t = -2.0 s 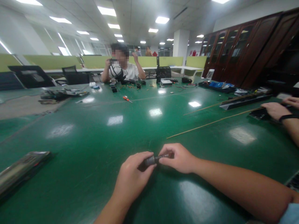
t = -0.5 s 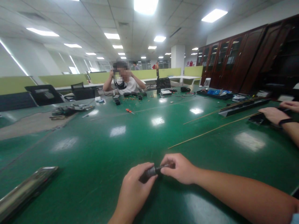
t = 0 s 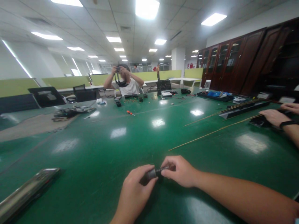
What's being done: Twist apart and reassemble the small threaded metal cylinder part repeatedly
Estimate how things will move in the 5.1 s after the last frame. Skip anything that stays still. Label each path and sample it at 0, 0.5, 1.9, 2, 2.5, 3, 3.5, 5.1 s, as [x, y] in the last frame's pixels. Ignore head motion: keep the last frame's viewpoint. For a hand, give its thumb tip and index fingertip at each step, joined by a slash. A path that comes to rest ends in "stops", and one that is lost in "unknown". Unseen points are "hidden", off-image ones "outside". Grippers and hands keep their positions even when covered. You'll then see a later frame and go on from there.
dark metal cylinder with threaded shaft: [151, 174] [149, 173] [145, 172] [144, 173] [130, 174] outside outside hidden
small threaded metal sleeve: [165, 168] [165, 166] [165, 167] [165, 168] [164, 173] [163, 176] [162, 193] hidden
left hand: [154, 177]/[154, 168] [151, 176]/[152, 167] [147, 175]/[149, 166] [145, 176]/[148, 166] [134, 175]/[131, 165] outside outside/[149, 203] unknown
right hand: [162, 173]/[162, 172] [162, 171]/[162, 170] [162, 173]/[163, 171] [162, 173]/[163, 172] [163, 176]/[163, 176] [163, 179]/[163, 179] [163, 197]/[160, 198] unknown

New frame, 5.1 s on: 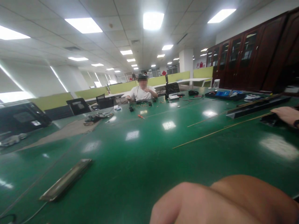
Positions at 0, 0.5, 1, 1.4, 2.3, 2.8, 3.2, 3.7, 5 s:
dark metal cylinder with threaded shaft: hidden hidden [117, 171] [158, 170] [157, 177] [158, 178] [158, 178] [158, 177] [156, 179]

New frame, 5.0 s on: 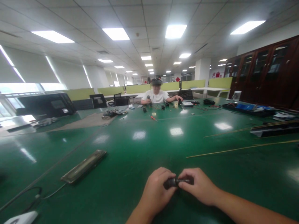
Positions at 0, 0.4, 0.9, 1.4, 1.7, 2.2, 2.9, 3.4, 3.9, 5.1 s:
dark metal cylinder with threaded shaft: [171, 183] [173, 183] [174, 183] [176, 185] [176, 187] [176, 188] [175, 188] [170, 191] [144, 187] [76, 219]
small threaded metal sleeve: [185, 180] [187, 181] [188, 181] [189, 183] [189, 185] [190, 185] [189, 186] [185, 189] [184, 190] [181, 194]
left hand: [175, 186]/[179, 178] [177, 188]/[179, 179] [178, 188]/[180, 179] [180, 191]/[180, 181] [181, 193]/[180, 182] [181, 194]/[181, 183] [181, 193]/[180, 183] [174, 198]/[174, 186] [148, 191]/[151, 177] [157, 202]/[156, 182]
right hand: [181, 184]/[180, 184] [183, 184]/[182, 186] [182, 185]/[182, 186] [182, 187]/[182, 189] [183, 189]/[181, 190] [183, 190]/[182, 191] [183, 190]/[183, 191] [182, 193]/[183, 196] [182, 195]/[182, 196] [181, 202]/[174, 197]

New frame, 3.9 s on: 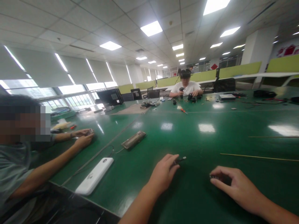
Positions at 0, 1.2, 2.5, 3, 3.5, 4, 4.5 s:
dark metal cylinder with threaded shaft: [175, 162] [133, 166] [133, 166] [132, 164] [131, 163] [192, 154] [201, 168]
small threaded metal sleeve: [212, 177] [210, 179] hidden hidden hidden hidden [218, 172]
left hand: [177, 167]/[180, 157] [186, 176]/[186, 161] unknown
right hand: [210, 180]/[210, 182] [209, 184]/[201, 179] [212, 193]/[204, 185] [213, 194]/[203, 185] [213, 195]/[204, 186] [215, 169]/[209, 155] [213, 178]/[208, 171]

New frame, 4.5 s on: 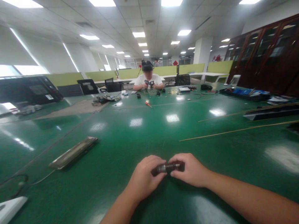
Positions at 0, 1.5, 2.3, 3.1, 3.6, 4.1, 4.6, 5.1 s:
left hand: [164, 172]/[167, 166] [166, 174]/[171, 167] [164, 173]/[168, 165] [162, 170]/[166, 162] [161, 168]/[165, 161] [160, 167]/[164, 160] stops
right hand: [173, 174]/[168, 168] [170, 172]/[168, 173] [171, 170]/[168, 169] [171, 168]/[168, 167] stops

